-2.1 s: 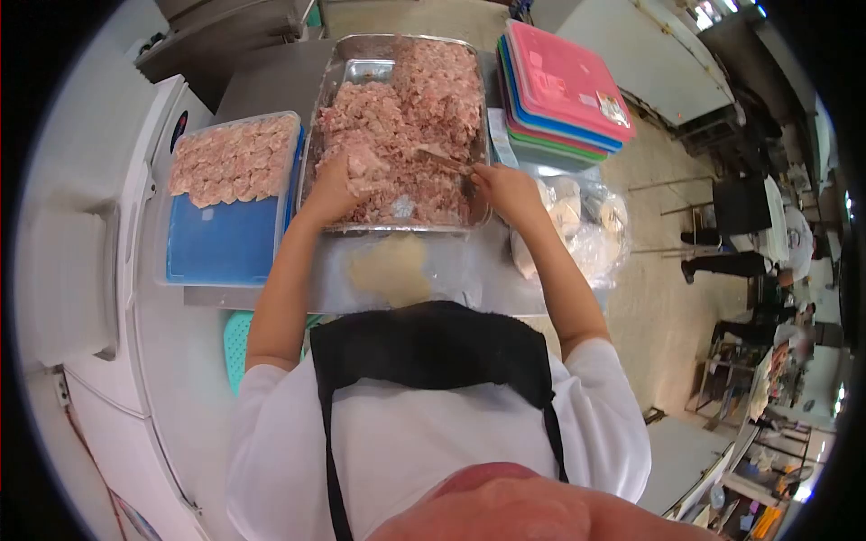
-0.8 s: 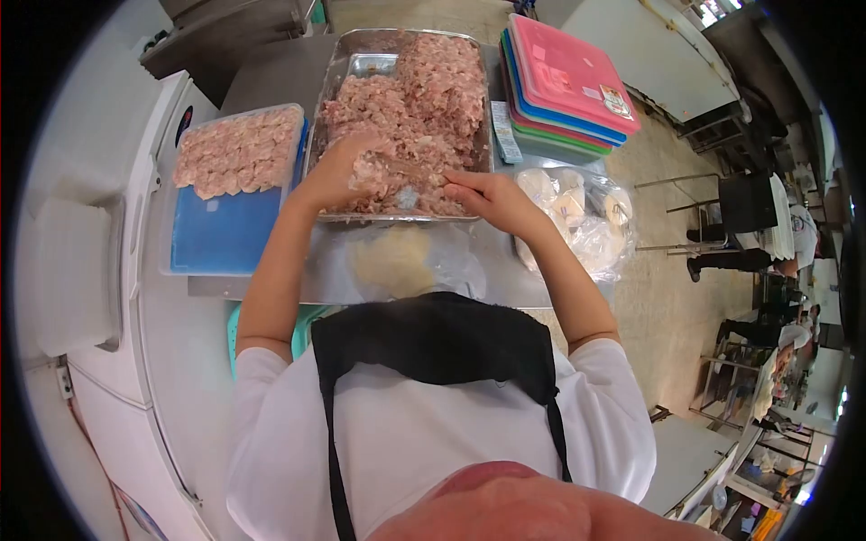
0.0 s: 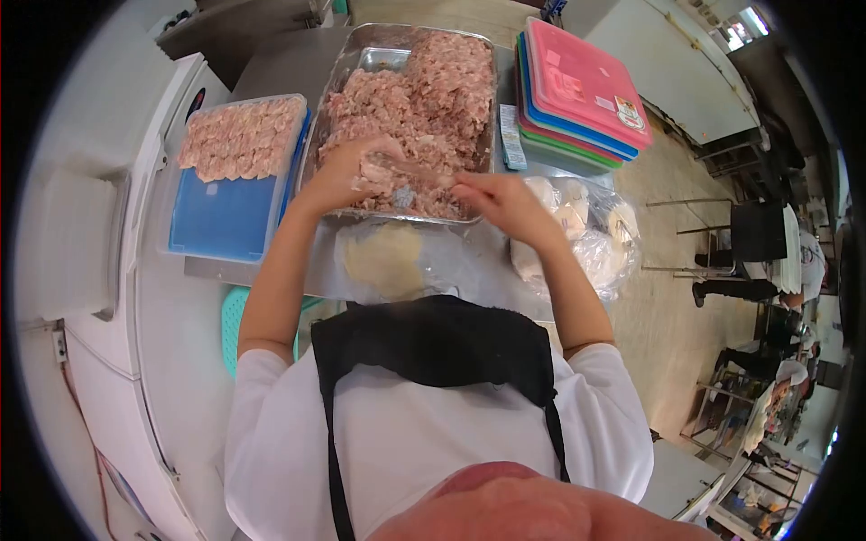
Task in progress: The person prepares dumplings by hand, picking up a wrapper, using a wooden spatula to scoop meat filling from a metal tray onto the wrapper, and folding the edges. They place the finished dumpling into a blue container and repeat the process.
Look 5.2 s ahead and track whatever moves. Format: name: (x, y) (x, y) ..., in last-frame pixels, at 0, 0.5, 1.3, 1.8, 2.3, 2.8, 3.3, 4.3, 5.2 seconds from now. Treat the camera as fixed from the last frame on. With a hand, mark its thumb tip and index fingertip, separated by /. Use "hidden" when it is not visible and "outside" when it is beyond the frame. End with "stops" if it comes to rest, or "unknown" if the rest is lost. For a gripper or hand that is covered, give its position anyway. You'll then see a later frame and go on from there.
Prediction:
wooden spatula: (422, 173) (439, 166) (401, 179) (320, 192) (285, 181) (328, 186) (366, 193) (440, 168) (423, 177)
meat dumpling: (376, 170) (377, 170) (358, 168) (281, 191) (192, 192) (187, 183) (168, 170) hidden hidden
left hand: (387, 185)/(397, 147) (389, 179)/(384, 149) (372, 191)/(365, 148) (300, 207)/(299, 181) (203, 213)/(197, 178) (191, 184)/(176, 158) (173, 188)/(165, 164) (251, 192)/(251, 170) (187, 186)/(170, 177)
right hand: (460, 195)/(461, 181) (464, 183)/(465, 176) (455, 196)/(452, 176) (373, 214)/(376, 192) (312, 215)/(325, 194) (346, 232)/(351, 223) (375, 236)/(380, 224) (483, 198)/(477, 182) (449, 193)/(452, 177)

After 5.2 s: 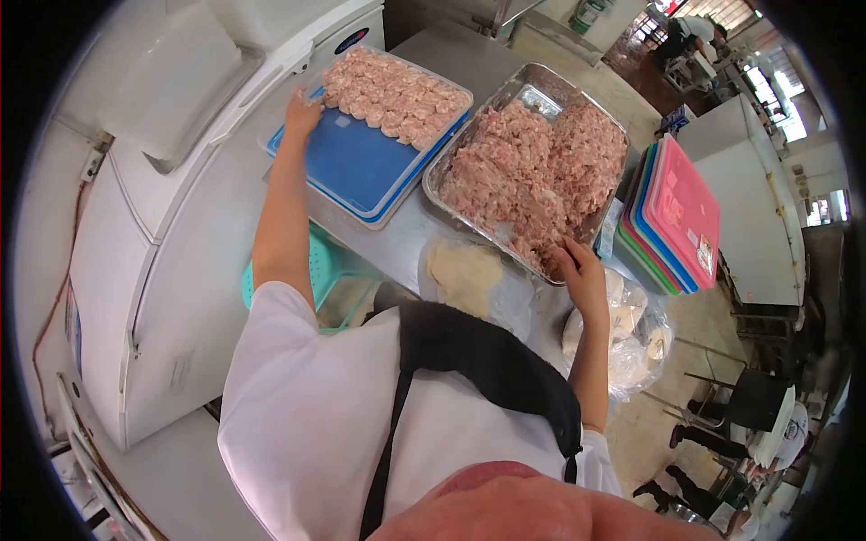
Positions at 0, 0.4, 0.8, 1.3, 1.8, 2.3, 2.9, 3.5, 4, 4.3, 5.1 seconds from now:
wooden spatula: (544, 227) (545, 221) (542, 227) (553, 264) (539, 258) (513, 239) (526, 212) (550, 205) (533, 220) (566, 208) (548, 216)
meat dumpling: hidden hidden hidden hidden (479, 263) (457, 234) (500, 173) (510, 166) (518, 204) (520, 185) (508, 195)
left hand: (319, 104)/(305, 85) (312, 100)/(305, 80) (311, 96)/(313, 60) (403, 148)/(412, 132) (464, 281)/(468, 272) (456, 218)/(468, 215) (471, 134)/(511, 147) (502, 141)/(516, 140) (517, 228)/(541, 211) (526, 206)/(525, 183) (508, 224)/(524, 190)
right hand: (560, 252)/(564, 240) (554, 249)/(559, 239) (554, 252)/(559, 241) (575, 274)/(582, 281) (562, 271)/(566, 276) (527, 251)/(533, 263) (540, 245)/(544, 234) (571, 239)/(565, 237) (554, 259)/(556, 239) (585, 242)/(586, 229) (574, 260)/(582, 240)

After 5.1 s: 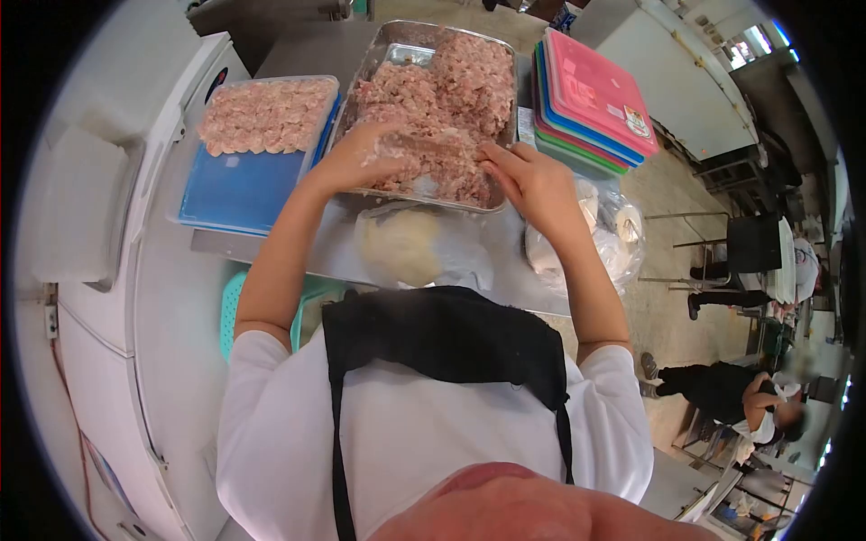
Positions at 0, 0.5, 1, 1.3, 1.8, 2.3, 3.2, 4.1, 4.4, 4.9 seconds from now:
wooden spatula: (438, 147) (318, 168) (278, 184) (352, 193) (341, 206) (291, 197) (267, 191) (323, 197) (335, 215) (327, 224)
meat dumpling: (390, 147) (298, 160) (220, 171) (199, 151) stops
left hand: (407, 175)/(410, 136) (306, 181)/(306, 148) (220, 203)/(222, 171) (196, 165)/(190, 142) (195, 160)/(190, 139) (198, 161)/(189, 140) (251, 214)/(255, 205) (308, 219)/(313, 208) (316, 248)/(317, 237) (319, 252)/(329, 236)
right hand: (485, 176)/(483, 154) (367, 196)/(369, 174) (308, 212)/(315, 192) (367, 235)/(372, 226) (348, 241)/(354, 233) (312, 235)/(320, 223) (274, 241)/(267, 231) (334, 240)/(322, 260) (346, 251)/(345, 269) (343, 264)/(347, 280)

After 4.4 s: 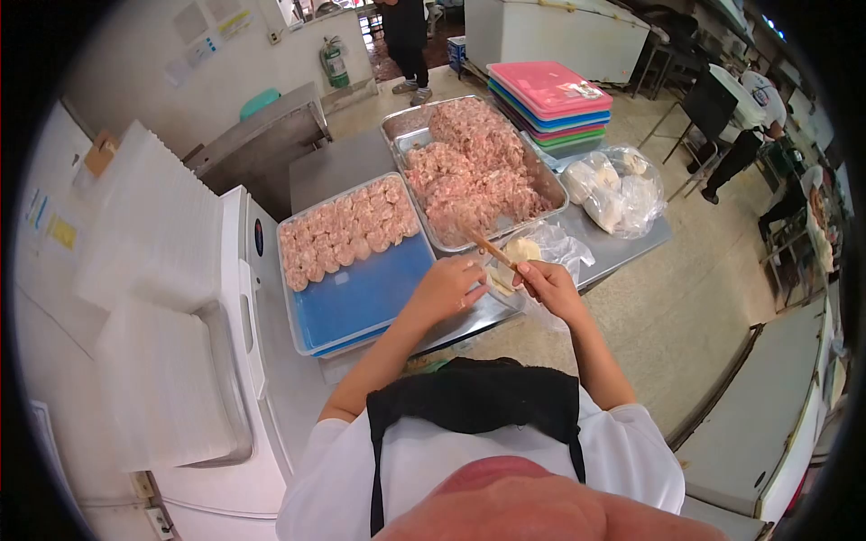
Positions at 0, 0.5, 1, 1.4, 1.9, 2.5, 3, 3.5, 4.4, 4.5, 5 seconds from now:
wooden spatula: (492, 250) (485, 264) (477, 266) (485, 275) (488, 270) (474, 252) (483, 252) (484, 264) (661, 248) (656, 251) (534, 232)
left hand: (482, 290)/(479, 282) (486, 293)/(485, 278) (482, 289)/(480, 278) (482, 292)/(474, 285) (482, 291)/(482, 271) (476, 290)/(481, 268) (482, 274)/(479, 262) (476, 289)/(478, 271) (546, 266)/(537, 256) (556, 272)/(547, 258) (525, 263)/(518, 253)
right hand: (521, 265)/(519, 288) (520, 281)/(521, 298) (512, 280)/(514, 296) (509, 285)/(511, 294) (507, 285)/(506, 285) (487, 268)/(479, 270) (502, 267)/(497, 268) (504, 275)/(498, 281) (680, 272)/(672, 277) (670, 268)/(662, 273) (555, 256)/(550, 248)

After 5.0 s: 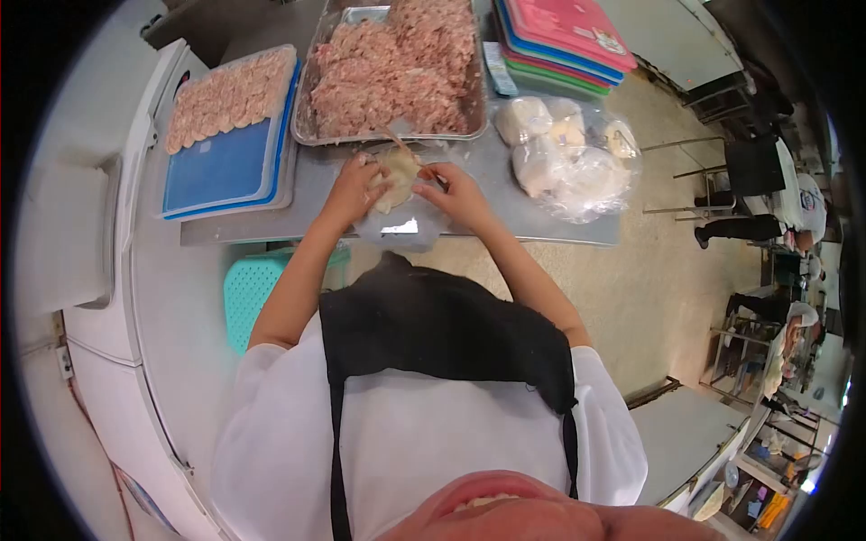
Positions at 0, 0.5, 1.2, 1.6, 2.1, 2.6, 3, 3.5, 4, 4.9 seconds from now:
wooden spatula: (409, 151) (354, 156) (387, 140) (413, 100) (390, 118) (370, 135) (394, 135) (395, 135) (448, 91) (405, 124)
meat dumpling: hidden hidden hidden hidden hidden hidden (373, 181) (348, 171) (319, 159) (273, 88)
stack of round dumpling wrappers: (395, 179) (383, 186) (397, 150) (417, 151) (376, 168) (360, 175) stops
left hand: (387, 183)/(384, 169) (366, 192)/(369, 172) (355, 187)/(357, 172) (378, 161)/(381, 145) (332, 117)/(389, 113) (327, 155)/(332, 143) (357, 177)/(360, 168) (332, 162)/(342, 162) (301, 151)/(311, 140) (259, 85)/(261, 75)
right hand: (419, 189)/(425, 177) (382, 197)/(386, 160) (409, 159)/(413, 138) (427, 139)/(434, 145) (379, 159)/(374, 135) (393, 142)/(395, 134) (431, 130)/(425, 121) (417, 167)/(423, 171) (482, 92)/(487, 96) (432, 134)/(442, 135)

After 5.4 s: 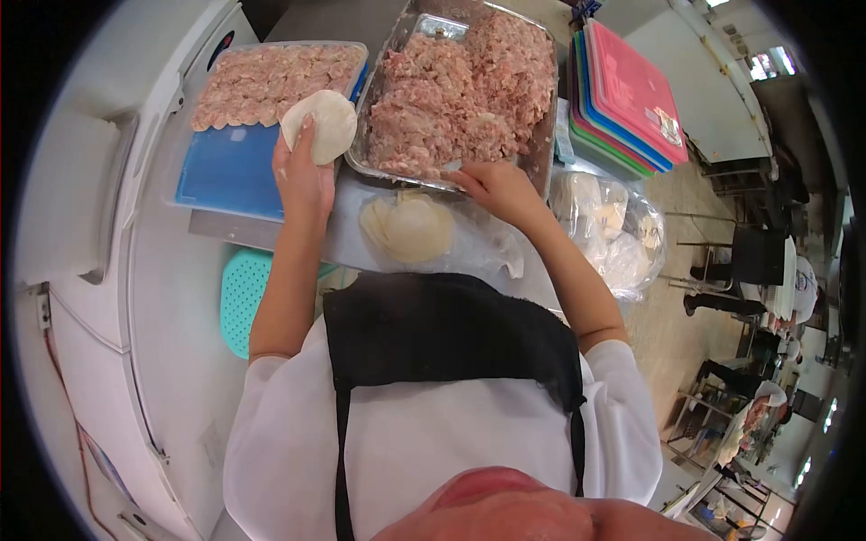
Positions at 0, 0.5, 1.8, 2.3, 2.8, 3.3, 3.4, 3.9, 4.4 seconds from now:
wooden spatula: (428, 170) (445, 124) (468, 146) (515, 161) (475, 137) (467, 128) (478, 135) (491, 130) (496, 133)
meat dumpling: (319, 126) (424, 119) (432, 136) (427, 114) (432, 119) (394, 101) (343, 93) (281, 142) (312, 131)
left hand: (307, 118)/(308, 106) (362, 93)/(416, 84) (445, 159)/(455, 130) (442, 138)/(443, 85) (449, 147)/(447, 107) (415, 128)/(409, 96) (360, 118)/(348, 86) (295, 155)/(270, 117) (319, 150)/(315, 103)
right hand: (457, 177)/(468, 182) (480, 154)/(477, 131) (513, 171)/(505, 156) (535, 168)/(536, 158) (533, 170)/(533, 149) (506, 161)/(501, 142) (505, 156)/(500, 146) (510, 156)/(500, 150) (511, 157)/(503, 154)

